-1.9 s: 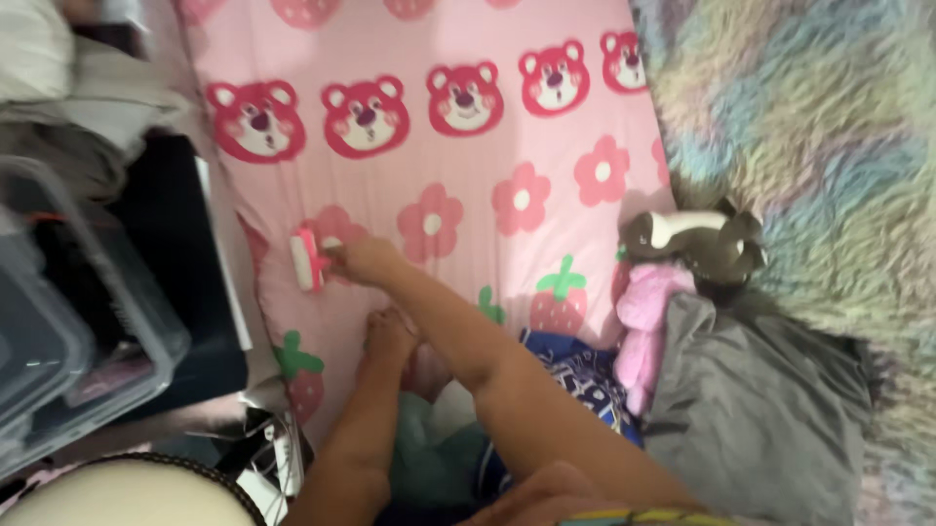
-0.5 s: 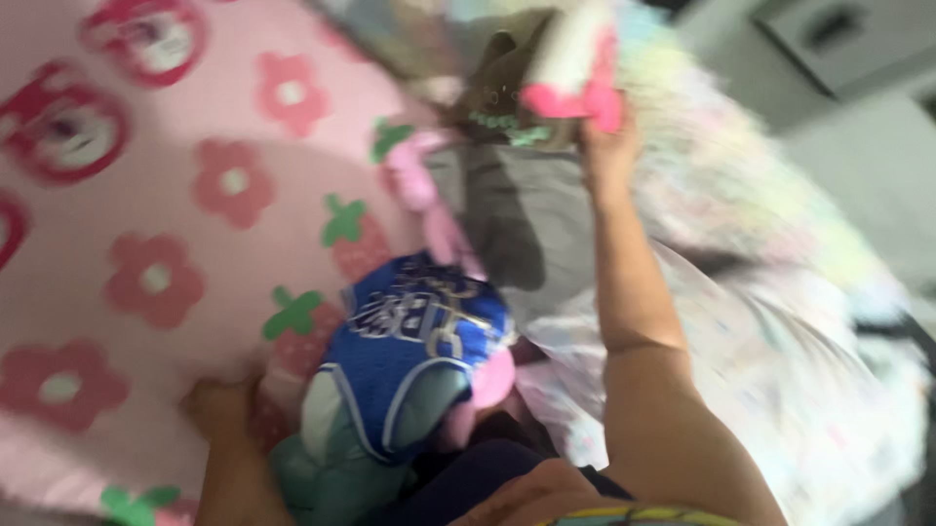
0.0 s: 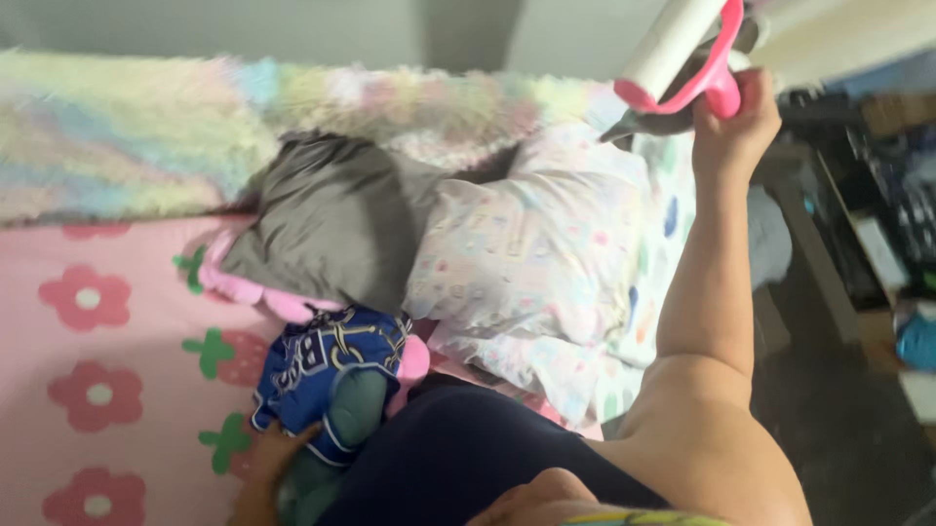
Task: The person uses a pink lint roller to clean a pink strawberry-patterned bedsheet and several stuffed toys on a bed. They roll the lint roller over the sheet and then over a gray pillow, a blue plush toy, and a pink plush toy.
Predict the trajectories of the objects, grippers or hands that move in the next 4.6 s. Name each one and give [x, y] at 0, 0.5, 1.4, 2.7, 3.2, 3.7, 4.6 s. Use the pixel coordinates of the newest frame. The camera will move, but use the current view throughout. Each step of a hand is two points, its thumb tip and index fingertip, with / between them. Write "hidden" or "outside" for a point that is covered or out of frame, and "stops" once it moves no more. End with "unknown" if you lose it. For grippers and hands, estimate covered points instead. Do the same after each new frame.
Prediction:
pink lint roller: [690, 61] [624, 152] [771, 147] [268, 235] [635, 102] hidden hidden
brown and white plush toy: [680, 105] [707, 143] hidden hidden hidden hidden hidden
teal plush toy in blue jersey: [329, 392] [301, 379] [746, 203] [607, 202] stops
gray satin pillow: [333, 222] [333, 222] [333, 222] [263, 276] [495, 172] [786, 157] [666, 199]
large pink teddy bear: [249, 286] [249, 286] [249, 286] [171, 321] [180, 291] [519, 214] [488, 261]
left hand: [320, 417]/[285, 404] [308, 402]/[270, 375] [581, 237]/[616, 205] [234, 330]/[237, 337] [135, 297]/[142, 294] [497, 235]/[483, 192] [477, 274]/[483, 259]
right hand: [707, 94]/[721, 87] [637, 180]/[650, 162] [758, 185]/[771, 196] [298, 236]/[297, 232] [599, 153]/[611, 140] [925, 183]/[917, 180] [543, 188]/[551, 181]

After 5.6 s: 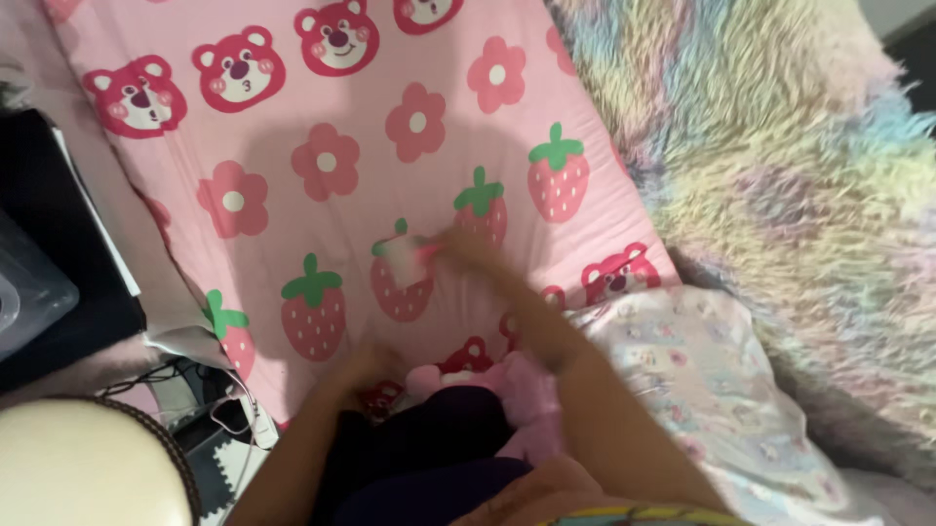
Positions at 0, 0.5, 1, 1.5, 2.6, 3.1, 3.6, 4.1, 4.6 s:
pink lint roller: [411, 259] [423, 193] [576, 196] [382, 171] [600, 178] [309, 211] [541, 250] [227, 233] [656, 291]
left hand: [393, 381]/[404, 373] [360, 301]/[357, 298] [369, 305]/[364, 303] [429, 293]/[389, 250] [418, 276]/[376, 227] [332, 341]/[321, 317] [325, 349]/[313, 313] [320, 345]/[314, 309] [332, 317]/[314, 295]
right hand: [453, 262]/[442, 249] [461, 197]/[458, 190] [590, 207]/[590, 206] [426, 177]/[420, 167] [608, 187]/[615, 185] [349, 216]/[342, 201] [550, 263]/[555, 250] [264, 236]/[271, 224] [670, 290]/[676, 280]

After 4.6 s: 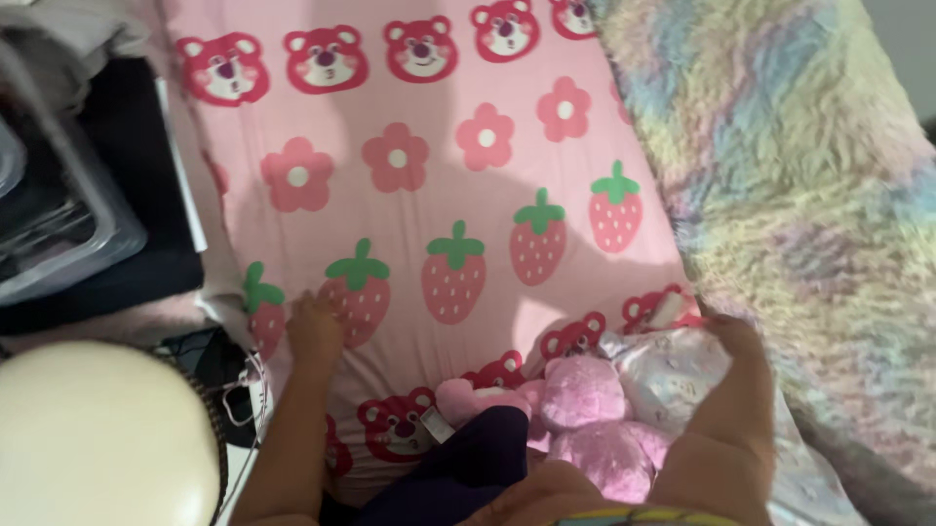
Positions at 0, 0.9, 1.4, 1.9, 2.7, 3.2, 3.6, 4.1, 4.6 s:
pink lint roller: [676, 311] [618, 261] [357, 281] [350, 354] [336, 494] outside outside outside [711, 495]
large pink teddy bear: [597, 431] [597, 431] [597, 431] [597, 431] [597, 431] [597, 431] [597, 431] [622, 415] [538, 441]
small pink bear with heart belly: [490, 400] [490, 400] [490, 400] [490, 400] [490, 400] [490, 400] [525, 489] [530, 459] outside
left hand: [350, 319]/[333, 296] [389, 325]/[394, 300] [305, 270]/[293, 243] [292, 317]/[304, 321] [296, 420]/[310, 410] [494, 482]/[481, 409] [548, 490]/[528, 409] [590, 452]/[579, 420] [496, 487]/[493, 462]
right hand: [690, 309]/[695, 301] [641, 280]/[624, 257] [365, 304]/[373, 287] [271, 384]/[282, 369] [360, 524]/[349, 494] outside outside outside outside

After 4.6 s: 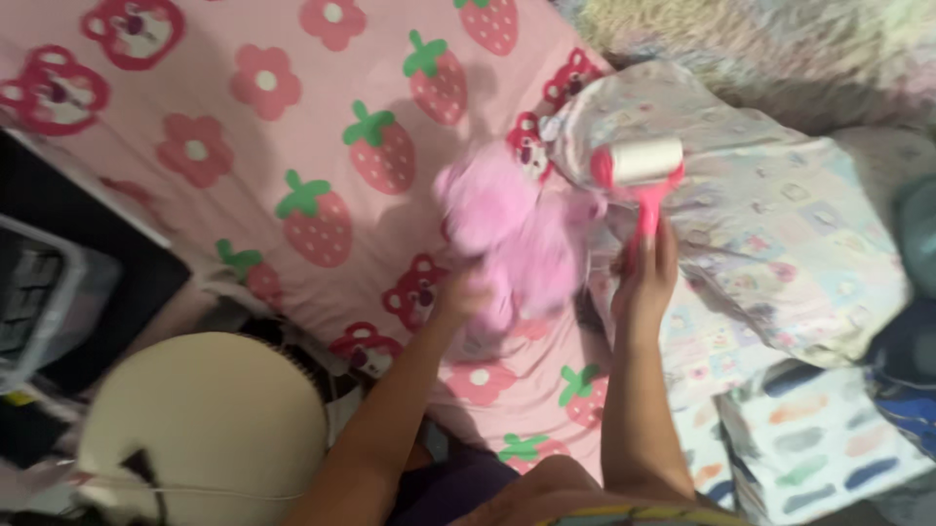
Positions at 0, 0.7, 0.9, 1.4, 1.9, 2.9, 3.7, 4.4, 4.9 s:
pink lint roller: [642, 174] [461, 236] [543, 304] [422, 120] [491, 231] [409, 252] [508, 286] [510, 431] outside
large pink teddy bear: [519, 234] [382, 344] [381, 340] [380, 320] [371, 332] [291, 181] [388, 200] [515, 270] [515, 272]
small pink bear with heart belly: [480, 329] [404, 417] [408, 417] [408, 402] [399, 407] [338, 283] [376, 296] [440, 277] [447, 279]
left hand: [494, 276]/[486, 263] [385, 378]/[380, 373] [390, 373]/[387, 366] [395, 365]/[389, 361] [388, 375]/[381, 367] [337, 242]/[320, 236] [420, 270]/[405, 256] [533, 335]/[518, 315] [540, 343]/[524, 319]
right hand: [646, 245]/[648, 225] [480, 255]/[479, 230] [567, 328]/[572, 313] [442, 132]/[438, 116] [521, 249]/[520, 236] [443, 278]/[438, 252] [532, 318]/[527, 298] [535, 455]/[527, 437] outside

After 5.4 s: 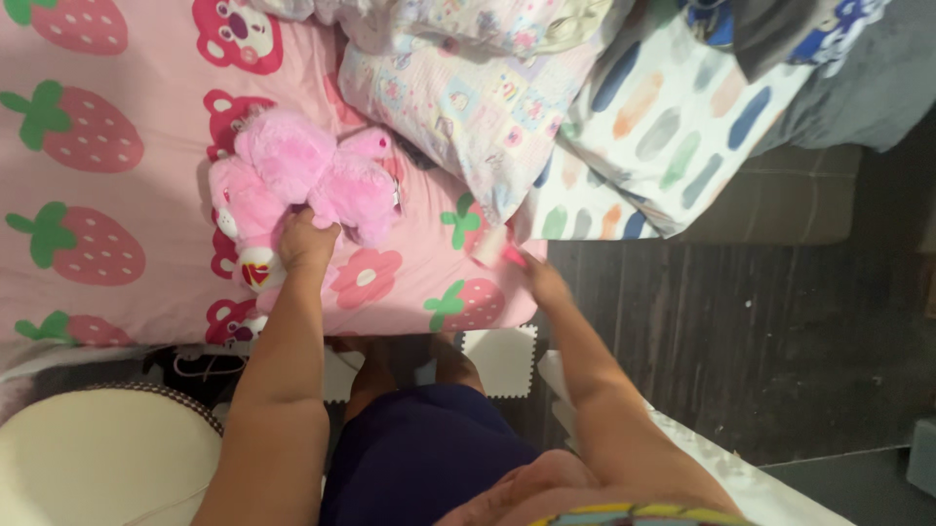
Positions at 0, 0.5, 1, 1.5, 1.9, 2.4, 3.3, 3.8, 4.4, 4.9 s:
pink lint roller: [499, 250] [578, 219] [447, 142] [353, 107] [259, 105] [306, 97] [426, 228] [493, 253] [633, 240] [787, 189]
gray satin pillow: [775, 29] [775, 29] [775, 29] [775, 29] [775, 29] [775, 29] [775, 29] [775, 29] outside outside
large pink teddy bear: [319, 171] [327, 144] [315, 129] stops
small pink bear with heart belly: [249, 219] [288, 200] [302, 202] stops
left hand: [338, 225]/[316, 213] [391, 202]/[330, 180] [315, 184]/[307, 150] [208, 179]/[199, 142] [76, 201]/[66, 174] [56, 211]/[53, 193] [201, 34]/[203, 39] outside/[495, 23] outside outside
right hand: [523, 272]/[519, 250] [617, 250]/[602, 233] [492, 199]/[485, 161] [394, 175]/[396, 141] [310, 178]/[308, 146] [343, 147]/[345, 132] [452, 259]/[447, 265] [512, 290]/[501, 294] [643, 277]/[629, 276] [781, 235]/[763, 224]

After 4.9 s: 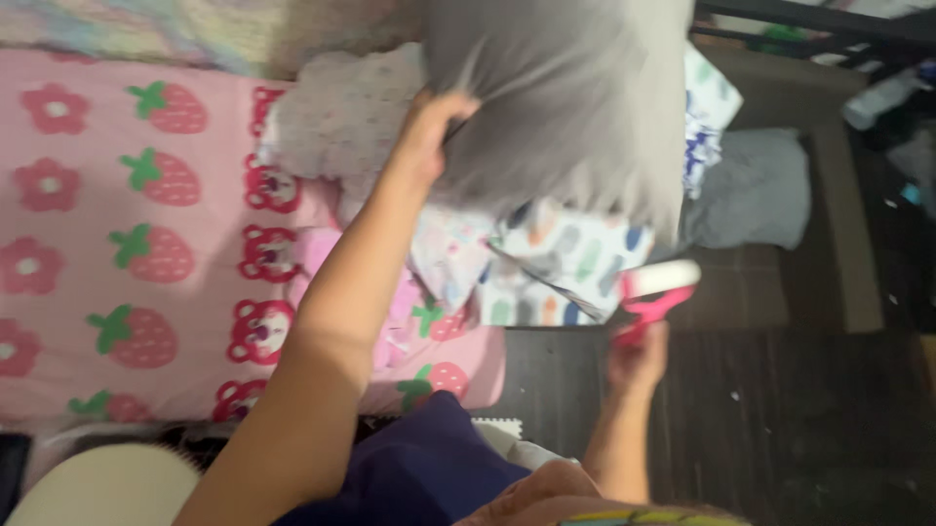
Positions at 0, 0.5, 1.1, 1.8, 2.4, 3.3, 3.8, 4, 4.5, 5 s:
pink lint roller: [655, 295] [394, 157] [450, 149] [513, 164] [614, 253] [529, 211] [397, 152] [553, 202] [415, 212] [412, 281]
gray satin pillow: [563, 102] [461, 175] [445, 202] [452, 215] [467, 212] [449, 190] [454, 202] [448, 200] [449, 192] [453, 192]
left hand: [468, 109]/[467, 99] [384, 210]/[383, 193] [398, 207]/[364, 160] [414, 192]/[380, 171] [422, 204]/[403, 172] [403, 214]/[391, 205] [394, 204]/[377, 199] [391, 201]/[360, 197] [385, 198]/[367, 200] [395, 196]/[367, 196]
right hand: [658, 327]/[648, 320] [452, 179]/[459, 173] [482, 178]/[485, 174] [549, 185]/[548, 179] [632, 262]/[618, 267] [546, 239]/[538, 234] [430, 172]/[442, 158] [568, 214]/[578, 211] [449, 234]/[457, 221] [453, 302]/[458, 286]

